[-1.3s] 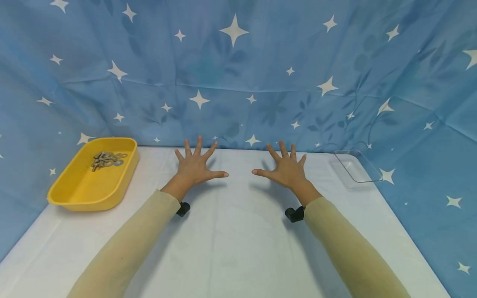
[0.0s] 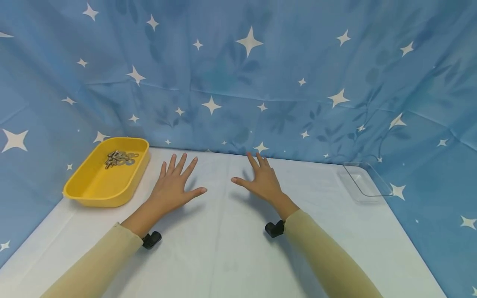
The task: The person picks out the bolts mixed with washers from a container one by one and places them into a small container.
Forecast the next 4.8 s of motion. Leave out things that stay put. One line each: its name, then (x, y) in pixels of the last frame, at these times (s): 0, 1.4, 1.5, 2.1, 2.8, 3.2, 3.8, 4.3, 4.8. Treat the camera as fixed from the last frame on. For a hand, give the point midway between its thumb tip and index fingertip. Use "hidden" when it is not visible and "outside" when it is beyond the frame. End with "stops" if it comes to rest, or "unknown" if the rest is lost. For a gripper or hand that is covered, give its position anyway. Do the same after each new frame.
yellow plastic tray: (108, 172) (108, 172) (108, 173) (114, 174) (140, 175) (158, 176) (185, 177) (212, 177) (237, 179)
left hand: (207, 172) (72, 178) (74, 178) (91, 181) (118, 180) (139, 182) (169, 181) (193, 181) (220, 184)
right hand: (244, 165) (145, 162) (143, 162) (144, 167) (168, 170) (186, 172) (213, 173) (238, 173) (263, 175)

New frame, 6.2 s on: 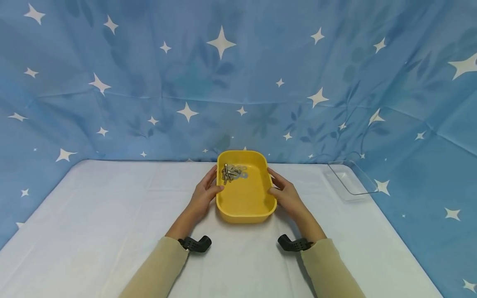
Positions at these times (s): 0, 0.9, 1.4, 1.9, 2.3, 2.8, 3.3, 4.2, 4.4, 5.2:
right hand: (272, 180) (266, 160) (247, 162) (243, 163) (241, 165) (235, 171) (233, 172) (234, 169) (234, 167) (228, 166)

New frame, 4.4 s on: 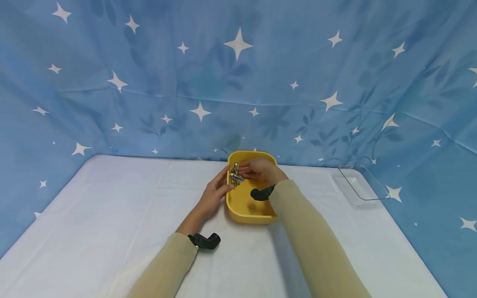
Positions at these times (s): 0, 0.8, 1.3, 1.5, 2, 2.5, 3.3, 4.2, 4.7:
silver bolt: hidden hidden (234, 168) (234, 168) (244, 162) (277, 156) (341, 162) (348, 178) (343, 185)
right hand: (243, 168) (238, 166) (235, 166) (236, 165) (245, 159) (280, 151) (345, 159) (352, 179) (342, 182)

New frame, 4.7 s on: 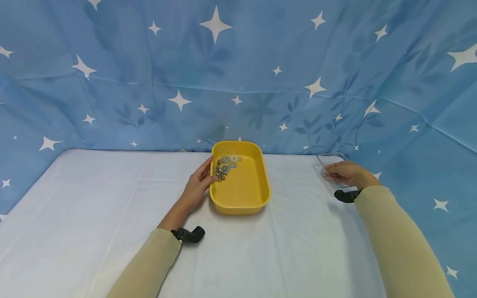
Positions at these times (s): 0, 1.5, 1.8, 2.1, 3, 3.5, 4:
small clear plastic container: (337, 173) (302, 172) stops
silver bolt: (327, 173) (292, 171) hidden hidden hidden hidden hidden
right hand: (326, 170) (294, 167) (293, 169) (292, 168) (277, 139) (255, 145) (239, 152)

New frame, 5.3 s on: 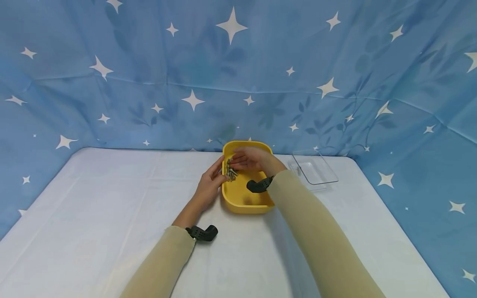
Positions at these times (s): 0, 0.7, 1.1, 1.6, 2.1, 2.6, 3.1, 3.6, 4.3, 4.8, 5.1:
silver bolt: hidden (229, 159) (227, 159) (227, 160) (227, 158) (239, 155) (265, 150) (291, 150) (306, 161) (303, 168) (302, 168)
right hand: (236, 154) (232, 154) (231, 154) (230, 156) (230, 156) (242, 151) (268, 146) (294, 147) (308, 158) (306, 166) (306, 167)

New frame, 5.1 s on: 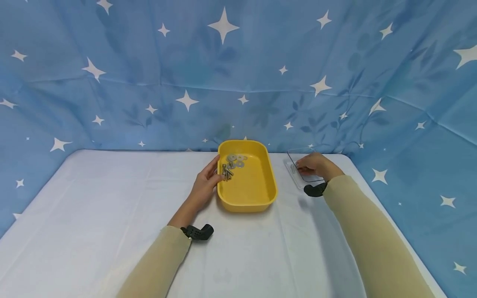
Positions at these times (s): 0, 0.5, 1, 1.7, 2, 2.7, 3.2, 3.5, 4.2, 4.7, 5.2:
silver bolt: hidden hidden hidden hidden hidden hidden hidden (225, 170) (224, 169) (230, 168) (243, 165)
right hand: (301, 165) (301, 164) (302, 159) (269, 146) (254, 153) (235, 166) (232, 167) (229, 168) (225, 170) (230, 167) (245, 164)

